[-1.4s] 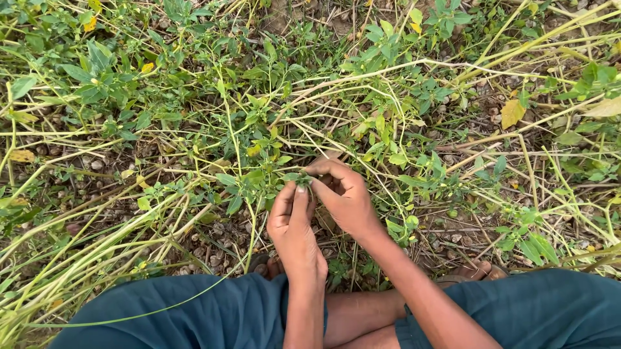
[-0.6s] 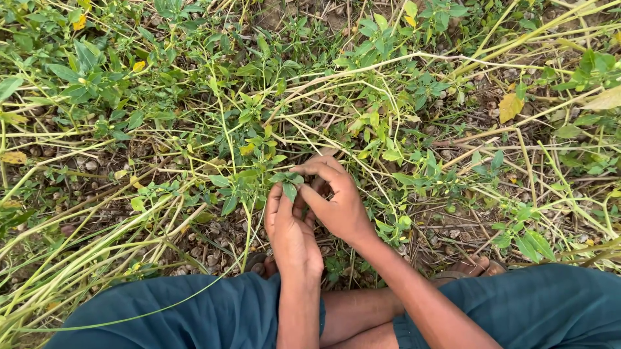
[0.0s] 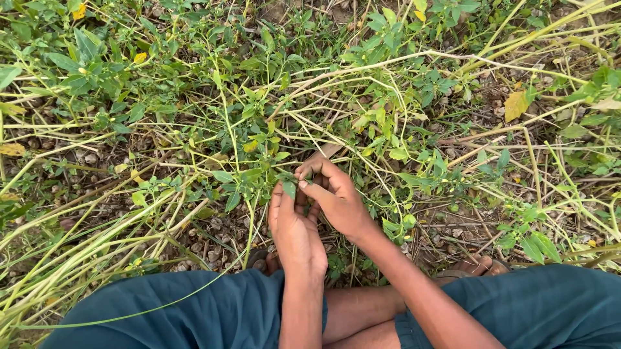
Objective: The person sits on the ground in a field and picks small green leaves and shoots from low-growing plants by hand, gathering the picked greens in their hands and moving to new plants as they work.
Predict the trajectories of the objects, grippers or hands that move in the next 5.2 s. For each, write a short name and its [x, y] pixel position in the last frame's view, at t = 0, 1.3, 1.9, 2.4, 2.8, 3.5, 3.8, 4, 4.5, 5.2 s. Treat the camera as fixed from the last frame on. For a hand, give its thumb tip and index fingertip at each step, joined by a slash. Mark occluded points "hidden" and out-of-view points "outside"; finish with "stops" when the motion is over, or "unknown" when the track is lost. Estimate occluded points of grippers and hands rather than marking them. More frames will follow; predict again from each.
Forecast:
small dark green leafy sprig: [287, 182] [312, 173] [292, 177] [290, 179] [300, 170] [303, 183] [300, 185] [299, 180] [297, 169] [295, 174]
left hand: [287, 188]/[290, 179] [308, 185]/[304, 167] [282, 184]/[279, 174] [279, 184]/[277, 173] [298, 185]/[290, 166] [290, 179]/[283, 168] [290, 180]/[279, 170] [291, 179]/[280, 167] [289, 179]/[287, 166] [295, 181]/[286, 166]
right hand: [304, 186]/[303, 179] [315, 174]/[312, 172] [301, 190]/[302, 182] [305, 192]/[302, 181] [308, 179]/[316, 156] [312, 181]/[307, 171] [312, 183]/[303, 171] [311, 183]/[308, 163] [310, 180]/[316, 161] [308, 179]/[308, 169]

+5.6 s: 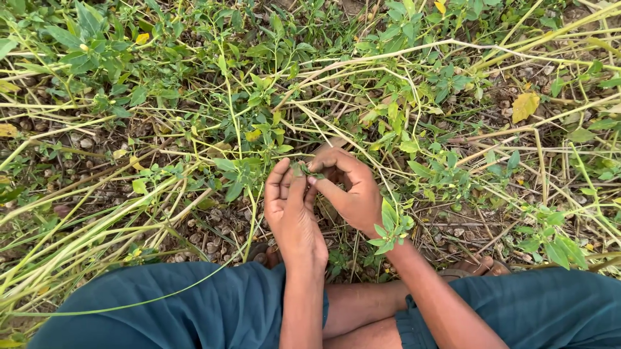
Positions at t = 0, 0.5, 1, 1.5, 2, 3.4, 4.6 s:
small dark green leafy sprig: [302, 170] [306, 172] [312, 168] [303, 168] [300, 178] [310, 182] hidden
right hand: [314, 181]/[315, 171] [318, 180]/[315, 172] [317, 174]/[318, 167] [311, 178]/[306, 162] [312, 180]/[308, 172] [316, 180]/[312, 170] [315, 169]/[317, 156]

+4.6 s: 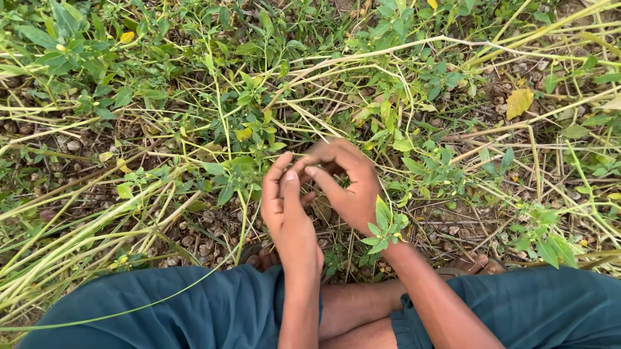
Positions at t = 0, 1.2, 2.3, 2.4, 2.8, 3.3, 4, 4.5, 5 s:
small dark green leafy sprig: hidden [320, 170] [321, 175] [322, 183] [312, 183] [296, 182] hidden hidden hidden
green leafy shoot with buds: [439, 170] [439, 170] [439, 170] [439, 170] [439, 170] [439, 170] [429, 160] [419, 159] [401, 156]
left hand: [290, 176]/[289, 157] [309, 178]/[314, 166] [308, 184]/[312, 177] [304, 185]/[309, 178] [295, 189]/[301, 179] [283, 191]/[285, 189] [290, 188]/[300, 186] [301, 185]/[310, 171] [300, 183]/[309, 173]
right hand: [311, 172]/[312, 160] [331, 167]/[329, 161] [329, 166]/[322, 160] [330, 164]/[323, 154] [324, 184]/[323, 156] [352, 209]/[358, 187] [359, 225]/[351, 195] [384, 192]/[387, 166] [401, 182]/[406, 155]

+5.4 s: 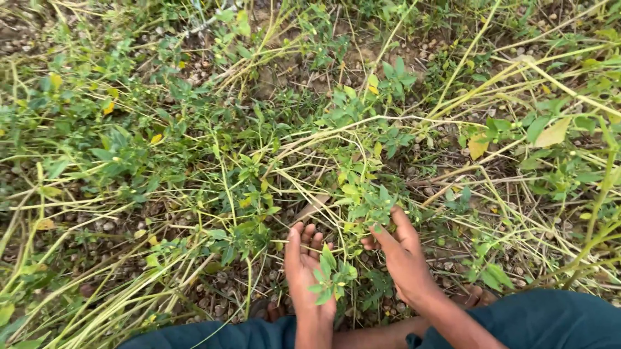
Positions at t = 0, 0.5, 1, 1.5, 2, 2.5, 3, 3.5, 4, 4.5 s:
green leafy shoot with buds: [374, 206] [375, 223] [368, 216] [360, 209] [351, 200] [332, 220] [359, 215] [362, 218] [359, 218] [359, 212]
left hand: [291, 234]/[302, 223] [356, 234]/[340, 241] [365, 249]/[348, 226] [347, 248]/[346, 228] [330, 234]/[329, 224] [334, 246]/[343, 224] [323, 231]/[330, 216] [333, 233]/[339, 217] [337, 229]/[343, 220] [321, 220]/[332, 219]
right hand: [374, 226]/[372, 207] [384, 226]/[384, 202] [380, 213]/[384, 185] [383, 230]/[389, 205] [337, 246]/[341, 211] [307, 272]/[313, 212] [347, 244]/[341, 244] [351, 239]/[362, 262] [348, 238]/[365, 255] [357, 228]/[358, 243]

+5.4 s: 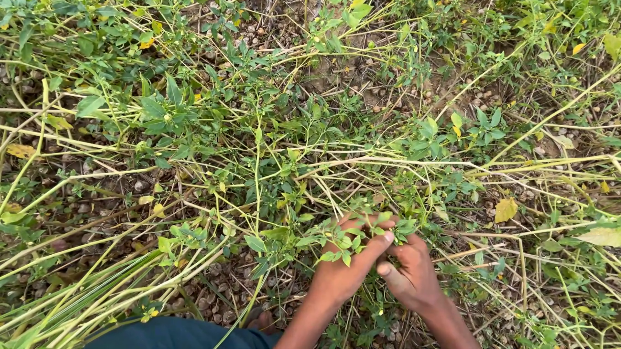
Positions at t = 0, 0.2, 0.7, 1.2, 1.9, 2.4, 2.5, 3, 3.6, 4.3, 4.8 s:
green leafy shoot with buds: [401, 229] [399, 229] [400, 231] [399, 227] [391, 224] [397, 223] [397, 223] [392, 222] [422, 219] stops
left hand: [387, 236]/[391, 223] [394, 244]/[392, 226] [386, 236]/[387, 225] [387, 236]/[380, 225] [365, 223]/[367, 215] [382, 235]/[379, 227] [380, 235]/[380, 226] [374, 233]/[376, 225] [368, 225]/[370, 217] [371, 228]/[370, 220] [374, 229]/[370, 222]
right hand: [382, 270]/[381, 258] [376, 279]/[371, 244] [373, 272]/[373, 248] [377, 265]/[373, 242] [369, 255]/[370, 245] [370, 260]/[372, 242] [370, 260]/[372, 244] [368, 258]/[378, 255] [382, 232]/[384, 215] [385, 230]/[383, 221] [385, 227]/[378, 217]

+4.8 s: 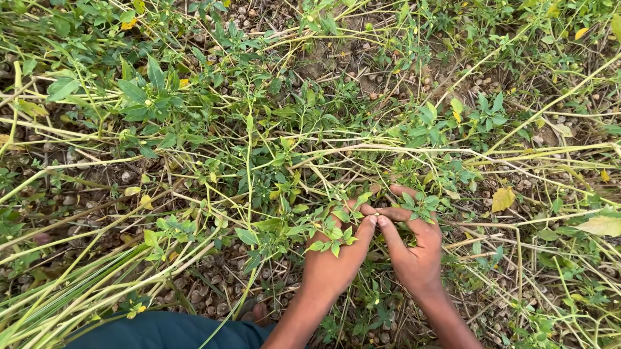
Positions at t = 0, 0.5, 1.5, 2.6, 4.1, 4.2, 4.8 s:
left hand: [371, 221]/[367, 214] [368, 220]/[365, 214] [368, 222]/[367, 223] [377, 225]/[374, 220] [373, 226]/[366, 226] [371, 224]/[365, 225] [371, 228]/[370, 226]
right hand: [382, 220]/[375, 209] [380, 223]/[378, 210] [381, 227]/[379, 217] [390, 220]/[385, 215] [390, 223]/[386, 220] [395, 222]/[388, 218] [386, 231]/[381, 223]

